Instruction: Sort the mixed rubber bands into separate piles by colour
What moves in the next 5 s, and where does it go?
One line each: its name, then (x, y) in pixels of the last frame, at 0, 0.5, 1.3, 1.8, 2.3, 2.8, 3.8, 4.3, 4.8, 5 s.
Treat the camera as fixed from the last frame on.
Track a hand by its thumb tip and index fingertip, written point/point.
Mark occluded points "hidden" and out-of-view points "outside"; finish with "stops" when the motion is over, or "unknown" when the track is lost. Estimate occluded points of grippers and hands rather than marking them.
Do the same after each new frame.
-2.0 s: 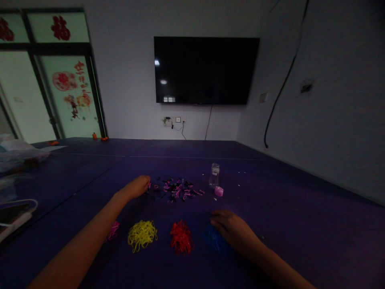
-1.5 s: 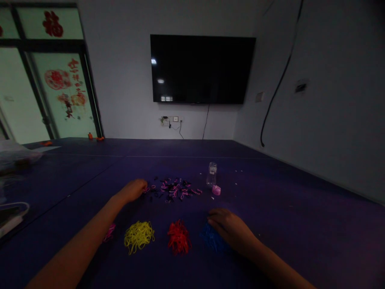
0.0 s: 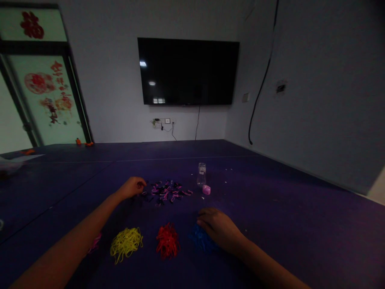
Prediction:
small pinch of pink rubber bands: (143, 188) (142, 189) (140, 190) (127, 201) (110, 216) (84, 239) hidden hidden hidden hidden
left hand: (142, 189)/(146, 189) (144, 193)/(148, 193) (135, 192)/(143, 190) (137, 197)/(143, 198) unknown
right hand: (198, 220)/(196, 226) (198, 221)/(196, 225) (198, 220)/(196, 226) (199, 220)/(197, 226) (199, 219)/(197, 224) (200, 220)/(197, 223) (187, 193)/(181, 192) (180, 196)/(176, 196) (175, 189)/(170, 189) (176, 195)/(171, 194)

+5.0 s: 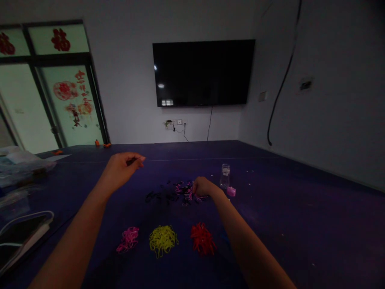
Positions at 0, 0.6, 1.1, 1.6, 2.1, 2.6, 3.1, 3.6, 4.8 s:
handful of pink rubber bands: hidden hidden hidden hidden hidden (178, 189) (168, 191) hidden (169, 195)
left hand: (145, 159)/(145, 164) (146, 158)/(145, 165) (152, 163)/(151, 169) (153, 165)/(152, 171) (155, 167)/(153, 172) (171, 180)/(176, 186) (169, 182)/(172, 182) (173, 188)/(169, 183) (166, 187)/(170, 184)
right hand: (199, 196)/(194, 195) (202, 201)/(196, 200) (200, 200)/(192, 197) (201, 201)/(194, 197) (200, 200)/(192, 198) (186, 192)/(177, 189) (194, 188)/(188, 187) (201, 200)/(192, 197) (176, 186)/(171, 185)

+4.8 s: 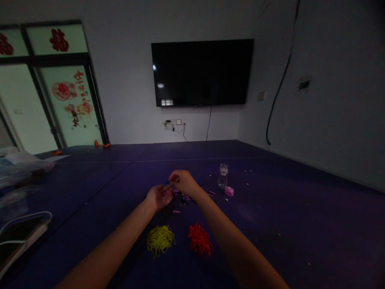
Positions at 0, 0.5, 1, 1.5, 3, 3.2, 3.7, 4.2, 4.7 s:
handful of pink rubber bands: (167, 195) (160, 192) (168, 195) (166, 195) (169, 197) stops
left hand: (164, 187)/(168, 184) (155, 186)/(162, 182) (165, 188)/(173, 185) (163, 188)/(170, 187) (165, 189)/(173, 191) (165, 189)/(173, 190) (165, 190)/(172, 190) (165, 190)/(173, 191) (167, 190)/(175, 190)
right hand: (174, 186)/(169, 185) (178, 216)/(177, 212) (175, 185)/(171, 186) (187, 199)/(182, 197) unknown

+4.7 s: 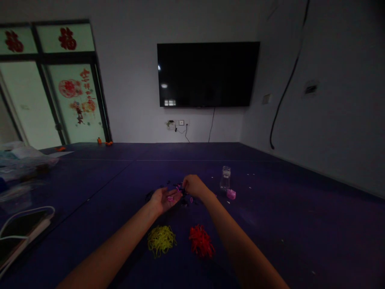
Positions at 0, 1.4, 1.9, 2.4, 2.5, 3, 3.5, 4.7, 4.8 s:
handful of pink rubber bands: (170, 198) (172, 200) (171, 200) (171, 200) (172, 199) (171, 201) (165, 195) (170, 201) (161, 200)
left hand: (168, 190)/(177, 191) (169, 191)/(177, 192) (169, 191)/(176, 192) (169, 191)/(176, 191) (169, 190)/(175, 191) (170, 191)/(177, 192) (161, 187)/(167, 185) (167, 192)/(175, 192) (159, 190)/(166, 191)
right hand: (187, 190)/(182, 190) (190, 196)/(186, 192) (189, 198)/(184, 196) (190, 201)/(186, 199) (190, 201)/(185, 200) (185, 194)/(180, 192) (188, 203)/(183, 200) (180, 190)/(174, 192) (184, 184)/(177, 186)

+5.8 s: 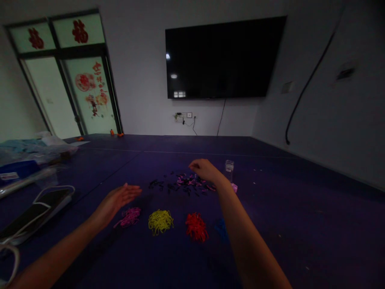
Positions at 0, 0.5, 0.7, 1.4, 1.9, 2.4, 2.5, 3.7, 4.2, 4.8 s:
left hand: (131, 183)/(139, 188) (177, 171)/(179, 171) (183, 177)/(182, 176) (184, 181)/(183, 183) (180, 182)/(183, 184) (176, 184)/(183, 183) (176, 182)/(183, 181) (181, 184)/(182, 183) unknown
right hand: (192, 169)/(188, 169) (199, 170)/(194, 170) (196, 173)/(191, 174) (193, 185)/(187, 184) (196, 186)/(192, 186) (197, 185)/(192, 184) (192, 188)/(190, 187) (207, 197)/(207, 195) (205, 195)/(204, 196) (204, 181)/(200, 180)

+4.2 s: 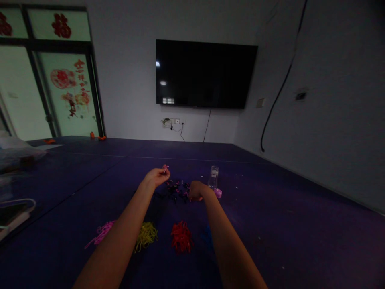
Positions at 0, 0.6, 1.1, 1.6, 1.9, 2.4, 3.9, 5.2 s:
small bunch of pink rubber bands: hidden (161, 173) hidden hidden hidden hidden hidden (170, 174)
right hand: (191, 202)/(190, 202) (190, 188)/(186, 186) (191, 195)/(186, 192) (186, 195)/(182, 195) (188, 192)/(183, 191) (187, 191)/(181, 189) (185, 192)/(179, 192) (181, 183)/(178, 183)

